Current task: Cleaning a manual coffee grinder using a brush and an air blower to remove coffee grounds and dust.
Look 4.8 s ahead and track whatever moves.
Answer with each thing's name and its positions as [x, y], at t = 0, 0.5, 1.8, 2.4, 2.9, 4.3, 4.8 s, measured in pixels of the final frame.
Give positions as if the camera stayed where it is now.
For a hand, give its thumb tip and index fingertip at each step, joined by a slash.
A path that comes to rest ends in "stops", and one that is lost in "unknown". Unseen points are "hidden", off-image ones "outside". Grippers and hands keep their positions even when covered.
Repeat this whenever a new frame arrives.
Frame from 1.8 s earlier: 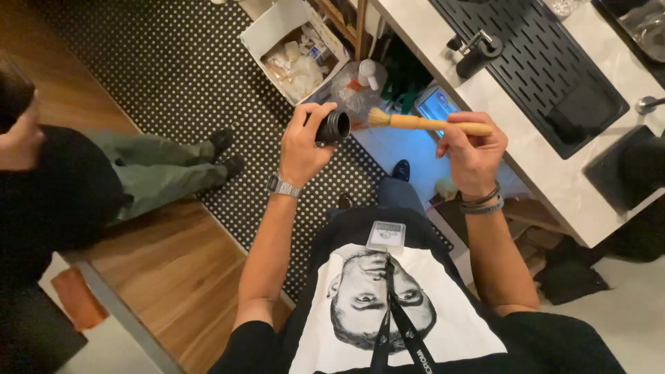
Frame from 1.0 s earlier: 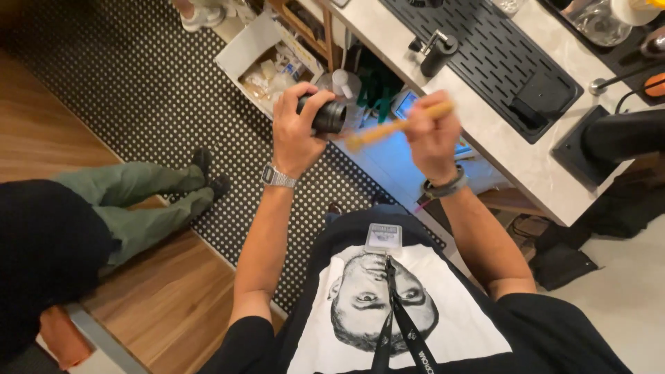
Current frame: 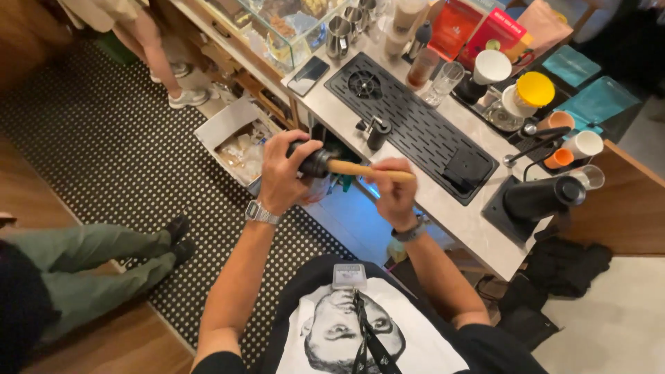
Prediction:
black grinder catch cup: [313, 160] [329, 164] [320, 158] [317, 162] [308, 156] [314, 147] [296, 150]
wooden-handled brush: [366, 171] [364, 185] [364, 178] [355, 188] [388, 174] [363, 168] [389, 167]
left hand: [311, 165]/[320, 143] [334, 169]/[341, 145] [315, 158]/[325, 136] [323, 183]/[328, 151] [313, 164]/[316, 138] [306, 150]/[316, 122] [291, 156]/[296, 131]
right hand: [378, 169]/[374, 167] [357, 193]/[357, 182] [355, 181]/[355, 180] [353, 201]/[354, 200] [405, 174]/[397, 169] [357, 180]/[356, 168] [417, 158]/[404, 162]

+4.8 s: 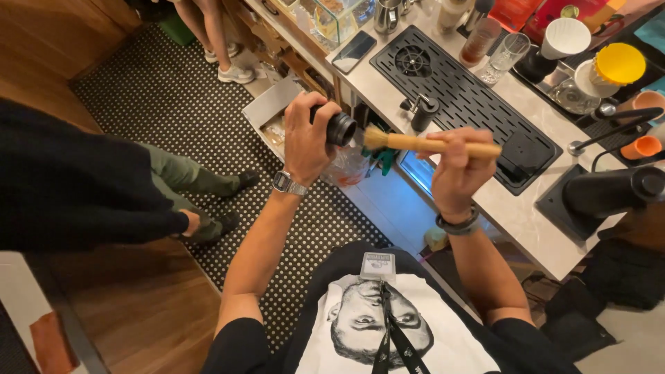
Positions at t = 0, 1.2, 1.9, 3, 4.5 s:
black grinder catch cup: [337, 127] [366, 143] [344, 124] [354, 123] [377, 126]
wooden-handled brush: [431, 145] [416, 150] [462, 142] [446, 141] [411, 157]
left hand: [331, 133]/[337, 106] [366, 139]/[372, 121] [337, 131]/[347, 96] [357, 125]/[365, 99] [371, 127]/[388, 98]
right hand: [463, 136]/[448, 140] [424, 141]/[418, 144] [509, 137]/[487, 135] [481, 139]/[463, 137] [394, 165]/[399, 152]

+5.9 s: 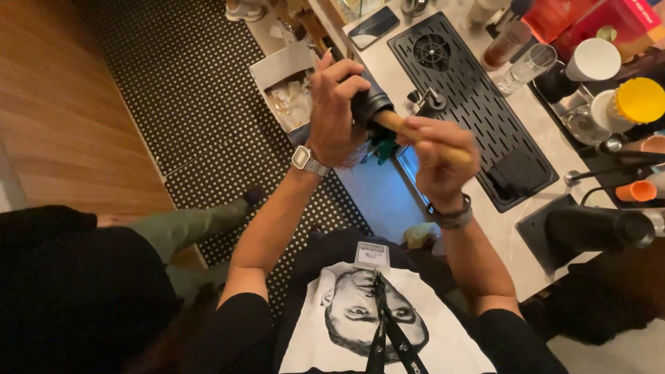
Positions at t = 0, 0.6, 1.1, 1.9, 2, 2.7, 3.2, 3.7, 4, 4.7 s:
black grinder catch cup: [370, 104] [373, 98] [407, 110] [379, 94] [370, 91] [345, 107] [335, 109] [317, 110] [316, 109] [321, 106]
wooden-handled brush: [420, 136] [465, 120] [442, 137] [399, 130] [393, 129] [435, 130] [367, 131] [406, 130] [376, 134] [333, 128]
left hand: [376, 102]/[365, 83] [374, 92]/[371, 70] [402, 105]/[414, 84] [366, 99]/[387, 71] [358, 93]/[378, 64] [357, 105]/[347, 86] [341, 104]/[339, 89] [324, 101]/[320, 89] [342, 113]/[321, 91] [333, 124]/[328, 88]
right hand: [423, 144]/[426, 130] [508, 108]/[484, 113] [419, 135]/[424, 127] [378, 131]/[383, 125] [372, 128]/[379, 124] [469, 123]/[444, 125] [360, 135]/[360, 125] [439, 112]/[423, 117] [410, 118]/[394, 125] [322, 125]/[326, 122]

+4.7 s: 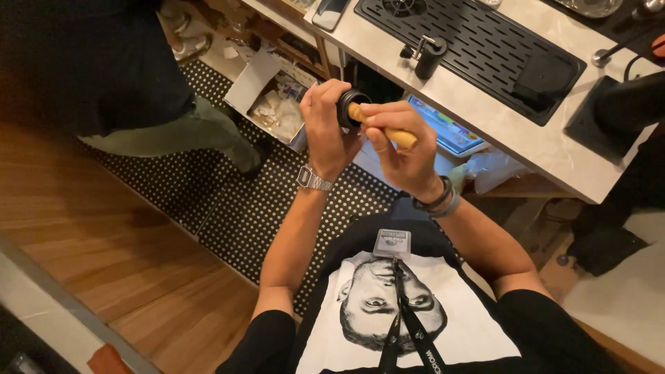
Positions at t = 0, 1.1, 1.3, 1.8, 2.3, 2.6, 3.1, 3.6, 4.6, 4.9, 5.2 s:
black grinder catch cup: [352, 108] [422, 4] [441, 11] [463, 25] stops
wooden-handled brush: [381, 126] [536, 104] [518, 127] [502, 151] [435, 151] [458, 119] [477, 117] [517, 132] [545, 85] [562, 101] [568, 99]
black hand grinder body with crank: [429, 57] [429, 57] [429, 57] [429, 57] [434, 53] [435, 51] [459, 84] [449, 112] [441, 95] [455, 93] [456, 96]
left hand: [362, 120]/[349, 87] [422, 28]/outside [434, 32]/[439, 5] [447, 30]/outside [439, 57]/[436, 32] [451, 53]/[444, 25] [470, 37]/[469, 55] [448, 77]/[455, 90] [440, 59]/[449, 74] [456, 56]/[462, 74] [461, 60]/[464, 79]
right hand: [371, 127]/[371, 123] [547, 71]/[540, 90] [530, 97]/[522, 113] [530, 136]/[515, 144] [463, 138]/[448, 144] [463, 105]/[448, 107] [455, 98]/[507, 86] [489, 123]/[513, 98] [536, 72]/[530, 78] [561, 84]/[548, 95] [562, 82]/[547, 97]

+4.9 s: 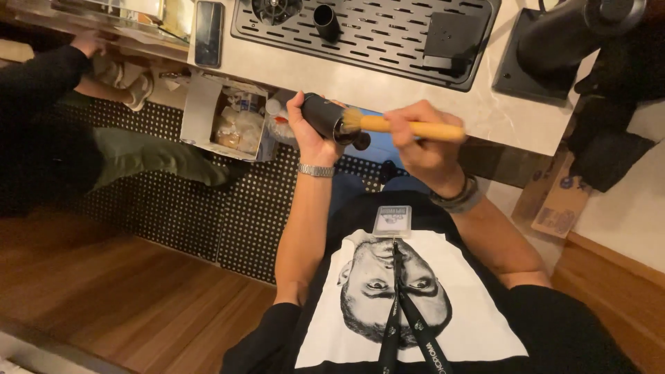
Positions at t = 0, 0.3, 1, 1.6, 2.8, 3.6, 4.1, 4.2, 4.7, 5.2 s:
wooden-handled brush: [402, 127] [401, 130] [387, 137] [416, 102] [381, 110] [409, 110] [379, 119] [378, 116] [377, 141] [414, 115]
black hand grinder body with crank: [328, 117] [332, 121] [338, 124] [330, 121] [307, 120] [310, 121] [313, 126] [313, 124] [320, 125] [325, 125]
left hand: [303, 91]/[321, 102] [311, 93]/[327, 105] [309, 95]/[326, 107] [290, 98]/[313, 103] [264, 102]/[287, 98] [272, 99]/[296, 99] [276, 107]/[301, 109] [280, 104]/[303, 111] [293, 104]/[317, 107] [285, 105]/[303, 108]
right hand: [393, 112]/[389, 123] [384, 118]/[384, 131] [367, 119]/[393, 140] [401, 89]/[398, 110] [367, 93]/[371, 113] [399, 94]/[397, 111] [366, 102]/[374, 127] [363, 99]/[361, 125] [346, 137]/[357, 152] [407, 111]/[401, 117]

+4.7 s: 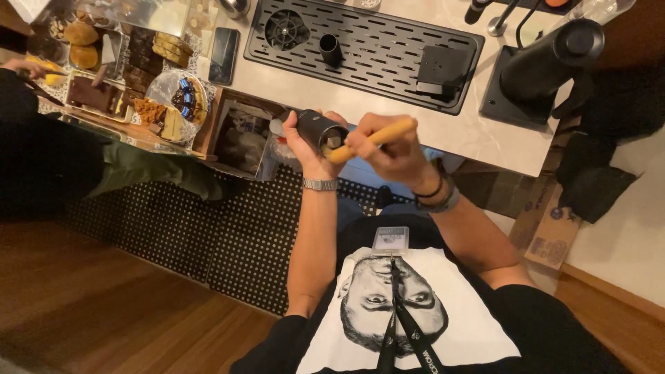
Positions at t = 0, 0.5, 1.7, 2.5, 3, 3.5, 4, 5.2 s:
wooden-handled brush: [372, 140] [404, 113] [368, 152] [373, 148] [407, 119] [371, 149] [324, 149] [339, 125]
black hand grinder body with crank: [320, 132] [325, 132] [325, 131] [338, 137] [334, 133] [312, 133] [286, 122] [293, 94]
left hand: [296, 111]/[318, 116] [290, 111]/[306, 116] [304, 111]/[325, 116] [315, 114]/[336, 121] [306, 114]/[326, 117] [279, 117]/[296, 120] [260, 97]/[253, 94] [264, 63]/[261, 63]
right hand: [344, 135]/[354, 151] [398, 108]/[393, 115] [347, 137]/[348, 144] [352, 134]/[382, 156] [406, 97]/[391, 121] [351, 137]/[349, 145] [312, 126]/[308, 140] [323, 100]/[323, 116]

